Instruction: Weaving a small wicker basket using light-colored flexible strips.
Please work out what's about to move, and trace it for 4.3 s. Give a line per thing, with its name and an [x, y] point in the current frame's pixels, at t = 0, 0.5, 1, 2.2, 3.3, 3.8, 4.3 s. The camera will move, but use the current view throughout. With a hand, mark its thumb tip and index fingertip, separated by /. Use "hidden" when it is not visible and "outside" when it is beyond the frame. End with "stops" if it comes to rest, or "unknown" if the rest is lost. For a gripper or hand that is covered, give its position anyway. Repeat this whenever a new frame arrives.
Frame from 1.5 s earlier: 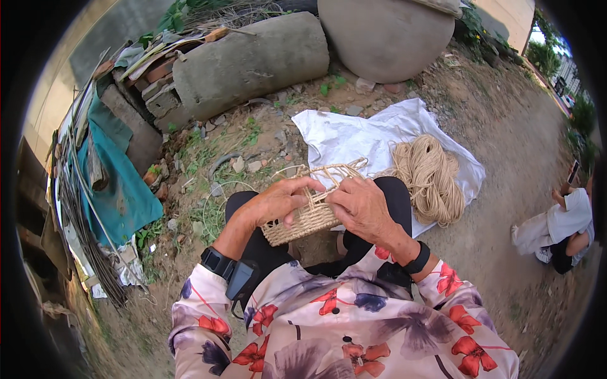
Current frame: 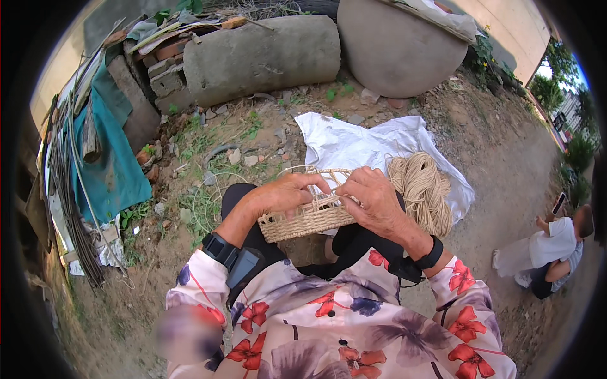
small woven wicker basket: [311, 208] [345, 197] [335, 199] [316, 206] [315, 203] [317, 203] [321, 204]
left hand: [311, 200]/[328, 192] [304, 198]/[320, 191] [292, 207]/[287, 205] [314, 194]/[328, 187] [284, 229]/[272, 231] [247, 235]/[238, 243] [243, 238]/[236, 245]
right hand: [347, 198]/[345, 194] [292, 215]/[293, 214] [298, 213]/[300, 207] [348, 203]/[350, 200] [357, 208]/[354, 204] [371, 206]/[365, 197] [378, 208]/[370, 202]

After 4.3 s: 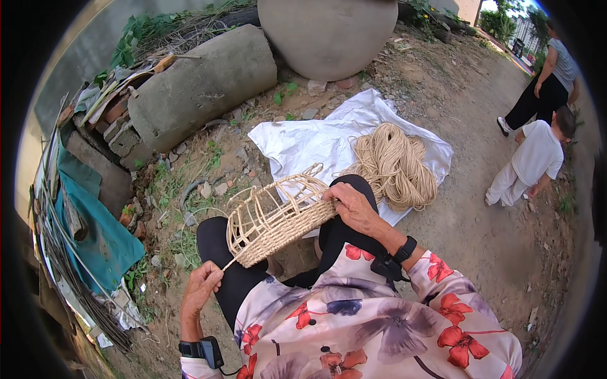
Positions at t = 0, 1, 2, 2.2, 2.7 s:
small woven wicker basket: [281, 217] [271, 219] [299, 206] [293, 218] [302, 215]
left hand: [222, 272]/[219, 279] [245, 271]/[244, 275] [251, 241]/[253, 223] [256, 234]/[262, 212] [264, 217]/[273, 206]
right hand: [341, 202]/[329, 199] [270, 270]/[263, 264] [255, 238]/[257, 236] [270, 233]/[272, 227] [258, 241]/[255, 236]

